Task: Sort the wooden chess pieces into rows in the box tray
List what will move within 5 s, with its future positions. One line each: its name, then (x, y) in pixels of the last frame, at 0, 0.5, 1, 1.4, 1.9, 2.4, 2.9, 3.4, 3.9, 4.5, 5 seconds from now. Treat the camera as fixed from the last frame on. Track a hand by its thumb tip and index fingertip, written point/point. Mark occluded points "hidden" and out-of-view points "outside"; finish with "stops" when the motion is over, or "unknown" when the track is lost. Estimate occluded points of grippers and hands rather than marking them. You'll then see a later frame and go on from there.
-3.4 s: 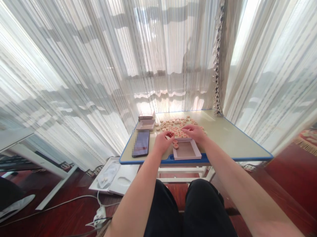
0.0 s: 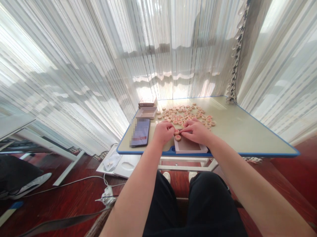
left hand: (171, 129)/(175, 132) (173, 129)/(177, 132) (173, 129)/(177, 132) (171, 128)/(175, 131) (168, 126)/(171, 129) (169, 125)/(172, 128) (175, 120)/(179, 124) (174, 119)/(177, 126) (171, 118)/(176, 124) (171, 117)/(176, 125) (165, 115)/(171, 124)
right hand: (182, 133)/(179, 135) (182, 133)/(179, 135) (183, 135)/(184, 140) (182, 136)/(182, 140) (190, 124)/(196, 132) (192, 122)/(197, 130) (192, 122)/(190, 119) (194, 123)/(190, 123) (198, 121)/(194, 121) (202, 120)/(196, 119) (189, 115)/(186, 113)

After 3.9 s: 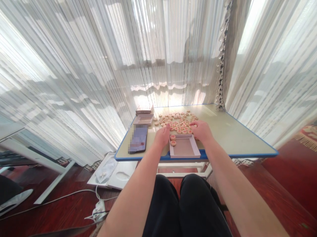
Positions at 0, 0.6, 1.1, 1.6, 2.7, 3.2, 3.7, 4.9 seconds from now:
left hand: (168, 124)/(173, 129) (168, 124)/(173, 131) (162, 121)/(168, 130) (167, 123)/(165, 131) (172, 124)/(170, 132) (173, 124)/(172, 131) (175, 124)/(174, 124) (173, 121)/(172, 118)
right hand: (193, 126)/(189, 126) (196, 125)/(191, 125) (184, 121)/(181, 120) (179, 118)/(172, 117) (179, 126)/(173, 121) (175, 127)/(174, 128) (175, 122)/(174, 122) (176, 122)/(173, 120)

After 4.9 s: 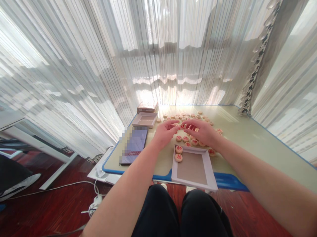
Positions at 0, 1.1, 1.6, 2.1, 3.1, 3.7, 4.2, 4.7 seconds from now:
round wooden chess piece with red character: (180, 125) (182, 128) (184, 128) (185, 154) (177, 153) (177, 155) stops
left hand: (181, 128)/(180, 123) (181, 131)/(182, 127) (183, 131)/(184, 128) (172, 142)/(176, 139) (173, 142)/(174, 149) stops
right hand: (185, 130)/(181, 125) (185, 132)/(182, 127) (184, 130)/(184, 129) (187, 159)/(186, 154) (179, 160)/(177, 153) (179, 161)/(176, 156) (182, 156)/(181, 156) (184, 159)/(180, 162)

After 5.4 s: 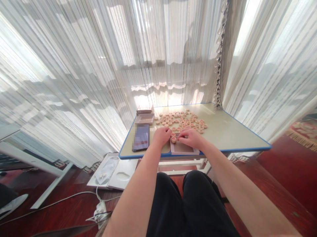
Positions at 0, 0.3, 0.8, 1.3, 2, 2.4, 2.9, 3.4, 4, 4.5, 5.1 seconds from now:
round wooden chess piece with red character: hidden hidden hidden hidden hidden hidden (176, 119) (177, 118) (176, 119) (178, 117) (181, 113)
left hand: (169, 131)/(171, 136) (170, 132)/(172, 135) (170, 132)/(172, 135) (168, 130)/(170, 135) (166, 128)/(167, 127) (170, 112)/(173, 110) (172, 118)/(176, 117) (175, 119)/(177, 119) (176, 120)/(174, 121) (177, 118)/(176, 116) (181, 115)/(180, 111)
right hand: (180, 139)/(178, 142) (180, 136)/(176, 138) (179, 136)/(176, 138) (181, 134)/(177, 136) (186, 114)/(184, 110) (188, 112)/(185, 113) (180, 118)/(177, 118) (179, 118)/(178, 115) (179, 120)/(176, 119) (180, 118)/(177, 116) (182, 116)/(181, 114)

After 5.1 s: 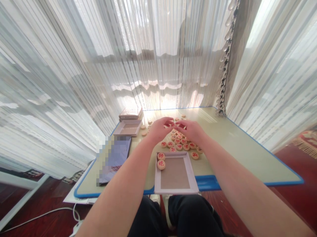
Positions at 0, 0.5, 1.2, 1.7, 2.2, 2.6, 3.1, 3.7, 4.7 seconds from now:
round wooden chess piece with red character: (175, 124) (175, 124) (174, 123) (177, 127) (194, 151) (189, 155) (194, 150) (185, 166) (167, 169)
left hand: (174, 127)/(173, 120) (175, 126)/(173, 116) (174, 126)/(173, 124) (175, 129)/(176, 126) (161, 142)/(166, 139) (157, 150)/(162, 150) (160, 152)/(165, 151) (160, 151)/(164, 152) (159, 152)/(160, 150)
right hand: (176, 127)/(174, 125) (176, 126)/(176, 123) (175, 127)/(174, 123) (176, 131)/(177, 128) (192, 154)/(193, 148) (188, 157)/(190, 155) (192, 150)/(193, 148) (185, 168)/(184, 161) (167, 170)/(169, 173)

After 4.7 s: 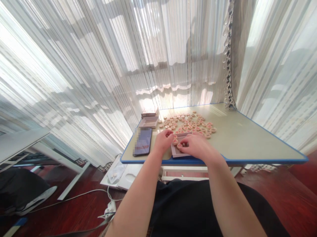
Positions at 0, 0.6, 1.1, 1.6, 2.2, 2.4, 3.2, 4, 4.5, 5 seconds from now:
right hand: (179, 146)/(181, 148) (181, 146)/(183, 148) (179, 147)/(178, 149) (178, 148)/(175, 149) (180, 143)/(178, 145) (179, 143)/(177, 145) (181, 141)/(181, 144) (181, 141)/(176, 138) (180, 141)/(176, 138) (180, 142)/(179, 140)

